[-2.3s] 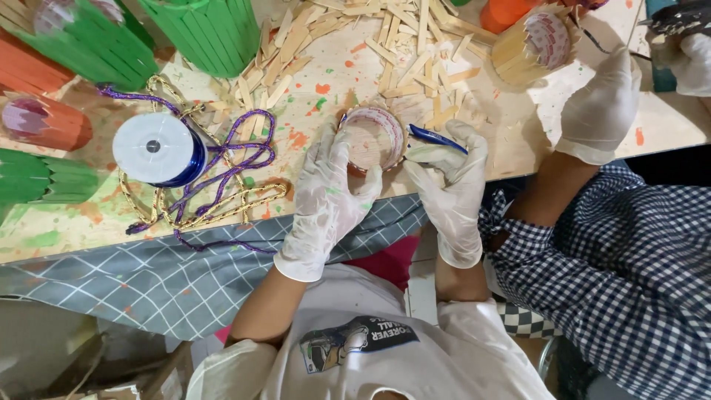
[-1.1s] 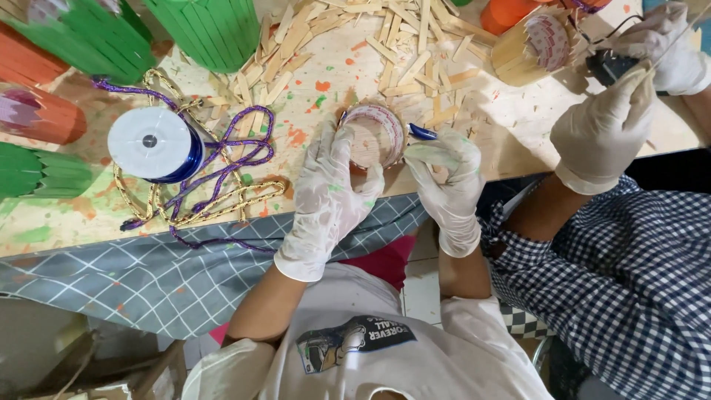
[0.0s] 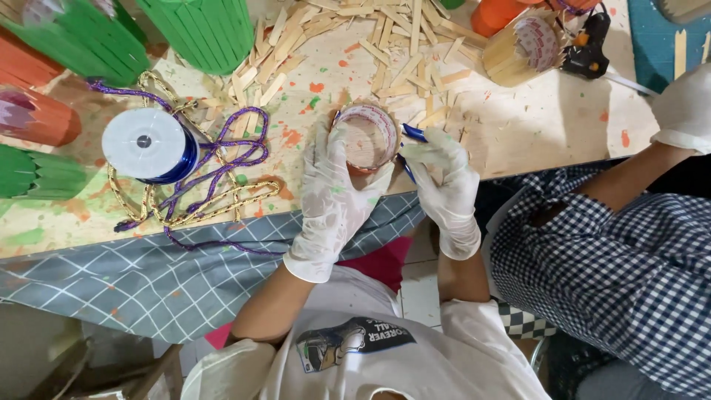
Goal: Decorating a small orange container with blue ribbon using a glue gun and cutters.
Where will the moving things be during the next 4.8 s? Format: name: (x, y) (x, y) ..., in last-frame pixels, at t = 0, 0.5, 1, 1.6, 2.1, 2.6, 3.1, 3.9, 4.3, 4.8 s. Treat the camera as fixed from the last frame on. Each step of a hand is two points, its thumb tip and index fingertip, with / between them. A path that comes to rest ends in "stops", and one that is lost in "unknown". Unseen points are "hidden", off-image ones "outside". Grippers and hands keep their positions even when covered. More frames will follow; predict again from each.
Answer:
blue ribbon strip: (337, 116) (340, 114) (343, 109) (344, 109) (348, 107) (349, 99) stops
left hand: (394, 159)/(344, 121) (397, 155)/(343, 125) (394, 162)/(348, 122) (391, 167)/(348, 125) (390, 170)/(349, 122) (379, 183)/(355, 116) (384, 171)/(356, 114) stops
right hand: (408, 157)/(427, 135) (402, 152)/(437, 113) (400, 156)/(435, 112) (403, 152)/(425, 92) (406, 148)/(402, 95) (396, 149)/(400, 121) (401, 163)/(395, 151) (392, 157)/(422, 124) (392, 156)/(422, 121) (390, 153)/(422, 127)

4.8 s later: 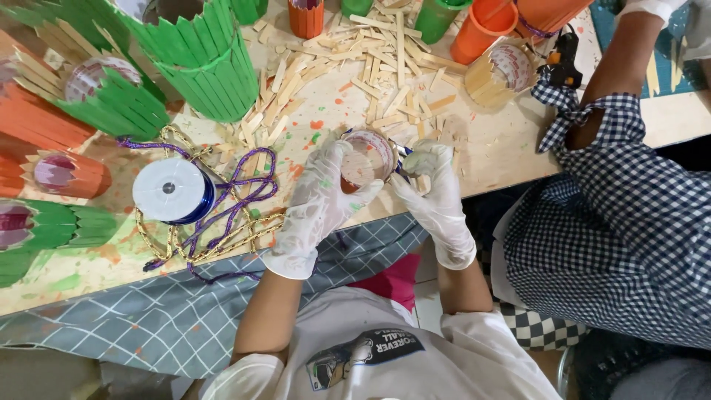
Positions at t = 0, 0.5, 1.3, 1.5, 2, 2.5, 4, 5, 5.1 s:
small orange stick container: (367, 159) (367, 159) (370, 156) (365, 153) (352, 142) (345, 140) (344, 137) (358, 131) (360, 129)
blue ribbon strip: (349, 131) (347, 131) hidden hidden hidden (349, 169) (352, 167) hidden hidden
left hand: (382, 191)/(353, 145) (380, 187)/(350, 146) (367, 186)/(337, 144) (357, 196)/(348, 180) (341, 182)/(330, 186) (339, 185)/(332, 183) (323, 156)/(322, 160) (350, 108)/(344, 109) (321, 102)/(314, 102)
right hand: (388, 177)/(415, 151) (408, 177)/(402, 173) (358, 222)/(418, 165) (358, 202)/(418, 139) (352, 180)/(382, 120) (353, 170)/(351, 160) (354, 177)/(354, 151) (353, 173)/(353, 157) (347, 170)/(355, 157)

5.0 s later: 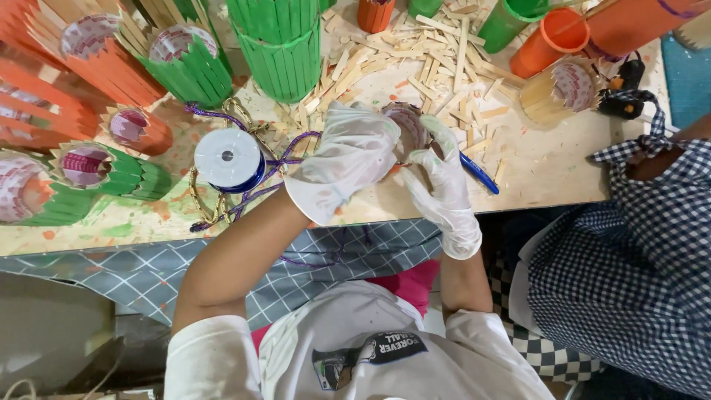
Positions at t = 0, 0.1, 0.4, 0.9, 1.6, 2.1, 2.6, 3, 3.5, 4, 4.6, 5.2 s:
small orange stick container: (402, 130) (403, 128) (399, 128) (396, 132) (392, 134) (392, 134) (393, 135) (390, 135) stops
left hand: (393, 106)/(387, 107) (364, 97)/(358, 96) (342, 126)/(335, 125) (356, 164)/(348, 164) (364, 167)/(358, 161) (348, 157)/(359, 146) (351, 155)/(359, 147) (343, 153)/(355, 153) (360, 143)/(358, 150) (372, 139)/(362, 142) (354, 147)/(366, 139) (368, 159)/(364, 157)
right hand: (398, 170)/(402, 154) (394, 166)/(404, 154) (391, 162)/(407, 157) (391, 160)/(405, 161) (386, 163)/(400, 162) (385, 162)/(400, 164) (386, 161)/(400, 163) (378, 160)/(401, 162) stops

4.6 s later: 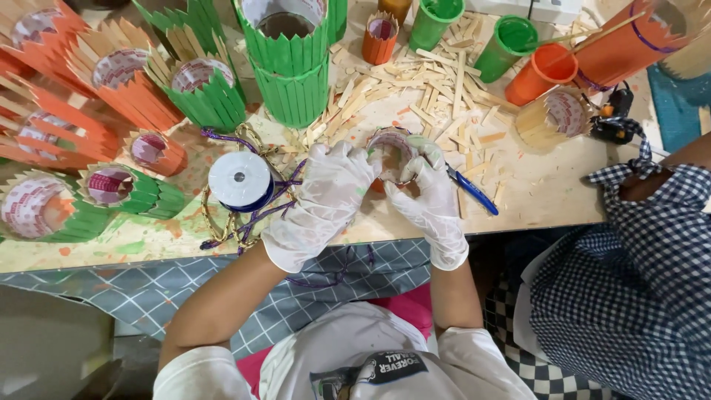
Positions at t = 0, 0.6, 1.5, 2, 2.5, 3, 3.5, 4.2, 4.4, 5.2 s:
small orange stick container: (390, 157) (389, 155) (376, 149) stops
blue ribbon strip: (398, 184) (383, 180) (374, 177) (371, 178) (373, 177) (371, 178) (370, 179) hidden hidden (371, 176)
left hand: (359, 169)/(371, 161) (373, 181)/(369, 179) (349, 173)/(330, 179) (356, 191)/(347, 175) (356, 185)/(329, 173) (367, 183)/(362, 173) (360, 189)/(355, 177) (371, 185)/(356, 182) (369, 179)/(360, 177) (359, 184)/(356, 175)
right hand: (386, 181)/(405, 180) (383, 183)/(398, 175) (378, 184)/(379, 173) (373, 181)/(377, 172) (374, 179)/(377, 172) (375, 178)/(381, 170) stops

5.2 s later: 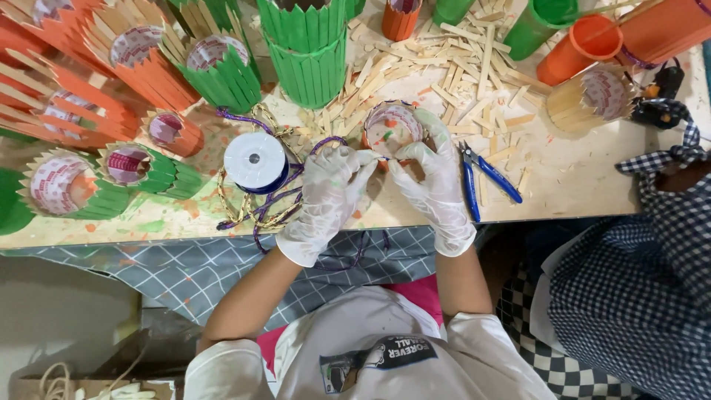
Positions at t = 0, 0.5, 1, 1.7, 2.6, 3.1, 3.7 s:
left hand: (374, 167)/(371, 158) (372, 167)/(369, 153) (381, 176)/(376, 142) (367, 184)/(359, 161) (376, 169)/(371, 159) (326, 150)/(332, 147) (376, 156)/(362, 142)

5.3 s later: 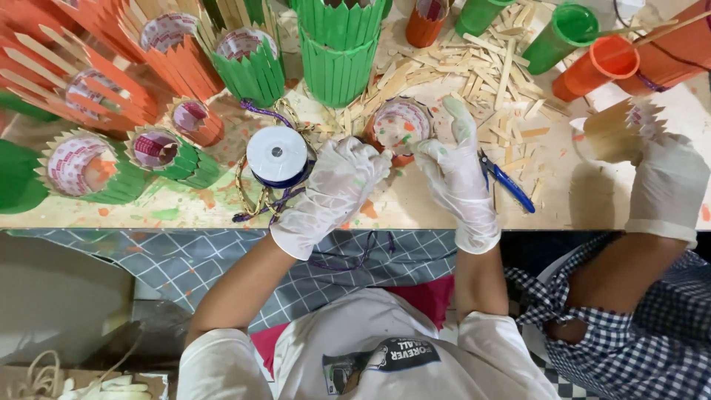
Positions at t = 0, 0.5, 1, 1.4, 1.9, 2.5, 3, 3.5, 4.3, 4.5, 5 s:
blue ribbon strip: (400, 156) (398, 155) (389, 153) (391, 150) (388, 150) (408, 151) (383, 147) stops
left hand: (388, 162)/(374, 173) (384, 166)/(376, 166) (373, 156)/(364, 153) (386, 139)/(365, 145) (368, 149)/(365, 148) (373, 149)/(364, 148) (375, 152)/(364, 159) (358, 144)/(350, 150) (371, 129)/(363, 125) (378, 129)/(366, 128) (382, 132)/(373, 129)
right hand: (421, 149)/(417, 151) (402, 159)/(407, 151) (403, 154)/(400, 152) (403, 157)/(399, 151) (401, 156)/(399, 147) (389, 160)/(386, 148) (388, 149)/(403, 108) (392, 143)/(412, 101) (397, 137)/(419, 98) (397, 137)/(420, 98) (395, 151)/(391, 148)

